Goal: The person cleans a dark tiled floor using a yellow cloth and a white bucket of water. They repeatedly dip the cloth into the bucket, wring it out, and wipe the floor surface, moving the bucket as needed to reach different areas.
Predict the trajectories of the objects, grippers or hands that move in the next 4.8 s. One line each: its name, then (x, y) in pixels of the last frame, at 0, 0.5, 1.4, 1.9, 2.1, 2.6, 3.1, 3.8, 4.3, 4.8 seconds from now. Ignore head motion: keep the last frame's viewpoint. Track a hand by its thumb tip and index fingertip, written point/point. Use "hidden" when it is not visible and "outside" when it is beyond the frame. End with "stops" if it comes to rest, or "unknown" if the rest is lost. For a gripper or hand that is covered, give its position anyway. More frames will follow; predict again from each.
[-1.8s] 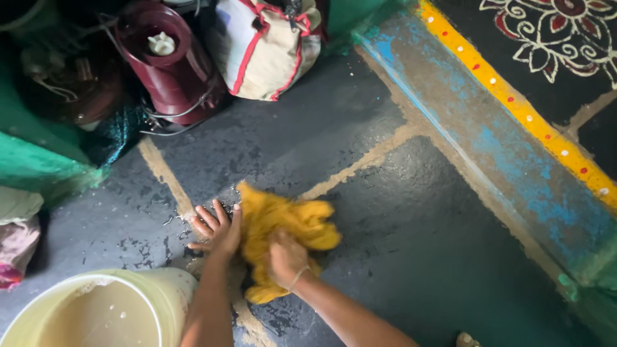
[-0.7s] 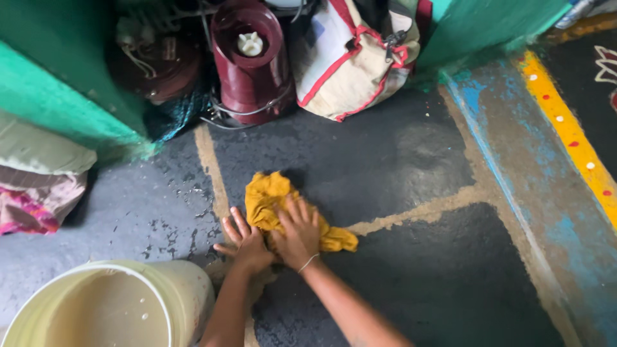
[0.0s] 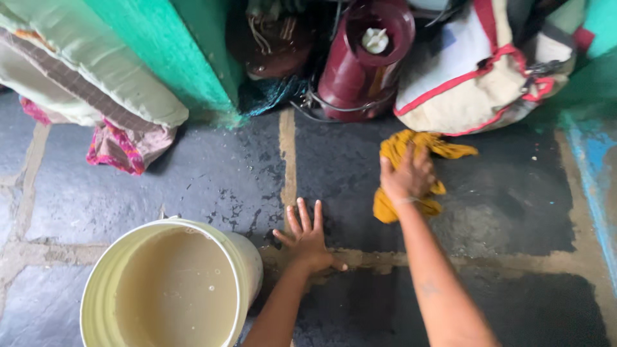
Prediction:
yellow cloth: (413, 169) (344, 153) (256, 158) (305, 247) (336, 299) (445, 233) (356, 182) (330, 323) (305, 184) (297, 202)
left hand: (346, 273)/(314, 202) (342, 268)/(314, 206) (342, 250)/(323, 209) (334, 346)/(336, 333) (314, 292)/(312, 277) (274, 265)/(249, 221) (284, 266)/(261, 225) (267, 258)/(253, 231) (262, 262)/(255, 235) (264, 257)/(258, 226)
right hand: (383, 160)/(413, 142) (314, 151)/(331, 130) (260, 180)/(233, 180) (301, 280)/(287, 273) (322, 325)/(308, 318) (495, 220)/(494, 200) (322, 200)/(334, 168) (334, 340)/(319, 328) (309, 188)/(321, 158) (239, 233)/(235, 209)

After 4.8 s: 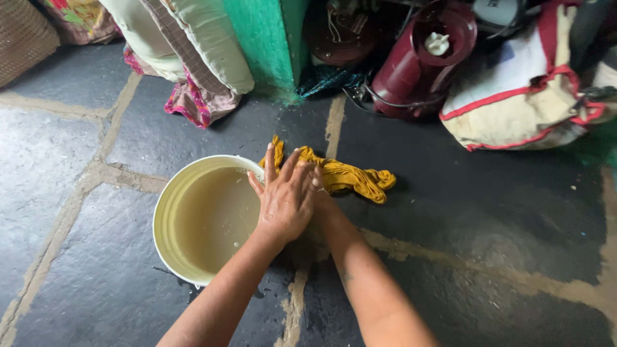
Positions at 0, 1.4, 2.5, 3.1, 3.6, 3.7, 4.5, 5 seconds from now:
yellow cloth: (337, 173) (355, 217) (533, 247) (509, 267) (323, 240) (349, 243) (363, 226) (476, 220)
white plastic bucket: (214, 220) (214, 220) (214, 220) (214, 220) (214, 220) (214, 220) (214, 220) (201, 223)
left hand: (312, 188)/(311, 164) (318, 180)/(313, 166) (314, 176)/(311, 168) (314, 174)/(313, 164) (312, 176)/(312, 165) (313, 175)/(312, 165) (314, 179)/(312, 173) (284, 191)/(240, 167)
right hand: (284, 189)/(284, 170) (309, 246)/(327, 209) (543, 248)/(559, 236) (457, 258)/(485, 254) (323, 243)/(314, 239) (391, 228)/(382, 232) (304, 254)/(317, 214) (467, 241)/(486, 218)

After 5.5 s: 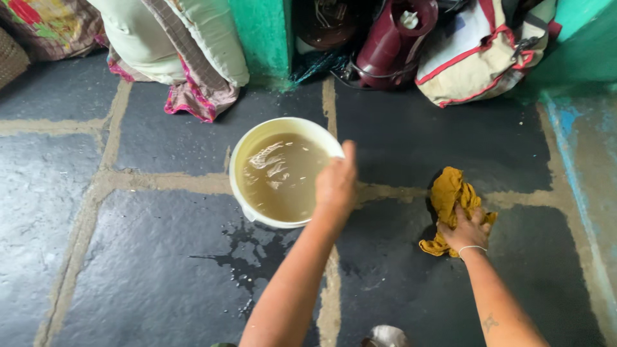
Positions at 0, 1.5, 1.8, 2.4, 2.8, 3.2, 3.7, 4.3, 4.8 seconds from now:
yellow cloth: (453, 207) (378, 190) (392, 192) (515, 320) outside outside (581, 264) outside outside
white plastic bucket: (287, 172) (394, 189) (384, 179) (357, 166) stops
left hand: (346, 180)/(347, 148) (415, 262)/(425, 241) (401, 243)/(420, 234) (415, 261)/(434, 246) (473, 294)/(478, 271) (483, 287)/(482, 268) (478, 287)/(480, 268) (479, 285)/(483, 267) (485, 285)/(484, 263)
right hand: (439, 224)/(459, 203) (394, 192)/(386, 173) (408, 183)/(405, 165) outside/(555, 329) outside outside (571, 282)/(581, 265) outside outside

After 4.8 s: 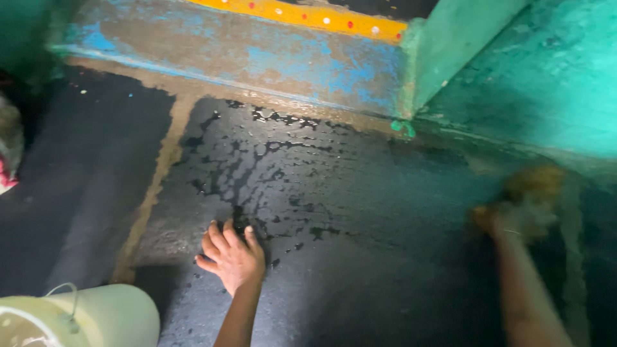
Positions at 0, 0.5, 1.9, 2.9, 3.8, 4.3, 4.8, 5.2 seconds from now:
yellow cloth: (525, 193) (181, 174) (246, 239) (436, 156) (177, 283) outside outside outside
white plastic bucket: (79, 319) (79, 319) (79, 319) (79, 319) (79, 319) (79, 319) outside outside
left hand: (250, 230)/(227, 221) (257, 234)/(235, 219) outside/(210, 302) outside/(198, 304) outside/(197, 307) outside outside outside
right hand: (496, 214)/(511, 205) (199, 206)/(187, 192) (241, 275)/(243, 251) (421, 164)/(434, 156) (212, 294)/(189, 295) outside (325, 329)/(312, 330) outside

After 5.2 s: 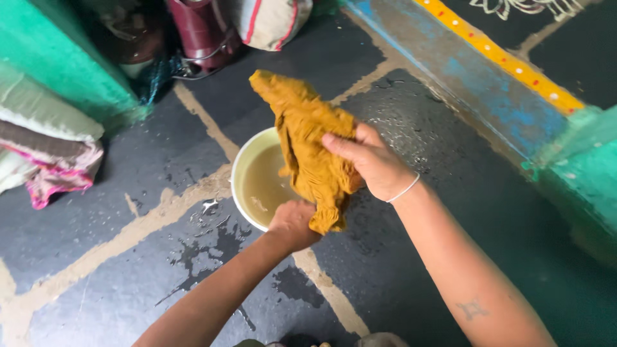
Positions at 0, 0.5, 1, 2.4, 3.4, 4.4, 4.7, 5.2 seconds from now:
yellow cloth: (310, 145) (293, 191) (288, 188) (299, 189) (301, 175) (289, 145) (295, 177) (294, 185)
left hand: (323, 225)/(317, 218) (280, 195)/(273, 183) (292, 208)/(279, 163) (299, 216)/(279, 138) (294, 208)/(282, 195) (284, 141)/(283, 120) (293, 192)/(289, 172) (287, 193)/(294, 174)
right hand: (325, 141)/(314, 123) (318, 197)/(302, 179) (302, 196)/(304, 189) (305, 192)/(299, 188) (318, 153)/(302, 143) (317, 172)/(321, 153) (329, 179)/(321, 151) (300, 199)/(297, 143)

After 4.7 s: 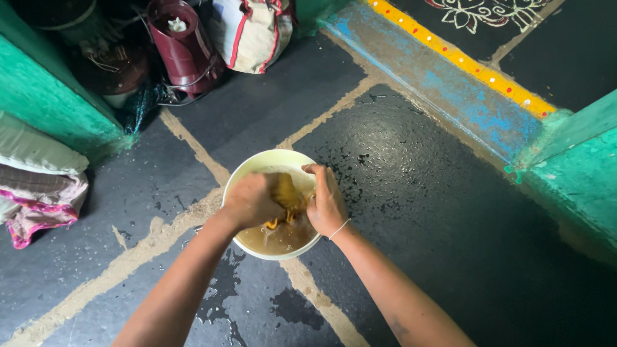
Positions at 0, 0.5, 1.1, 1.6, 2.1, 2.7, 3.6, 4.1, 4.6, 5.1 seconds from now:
yellow cloth: (283, 196) (283, 204) (269, 167) (243, 170) (275, 178) (299, 195) (287, 177) (291, 199) (296, 202) (294, 173)
left hand: (282, 211)/(277, 192) (277, 212)/(283, 192) (266, 152)/(249, 130) (191, 161)/(172, 141) (236, 173)/(279, 150) (318, 232)/(286, 182) (273, 195)/(304, 183) (313, 225)/(313, 194) (310, 216)/(283, 189) (289, 178)/(321, 188)
right hand: (317, 196)/(307, 169) (289, 217)/(282, 163) (263, 195)/(259, 183) (280, 190)/(280, 168) (299, 159)/(277, 114) (290, 160)/(302, 156) (315, 117)/(277, 89) (266, 153)/(267, 152) (279, 152)/(285, 152) (309, 115)/(280, 92)

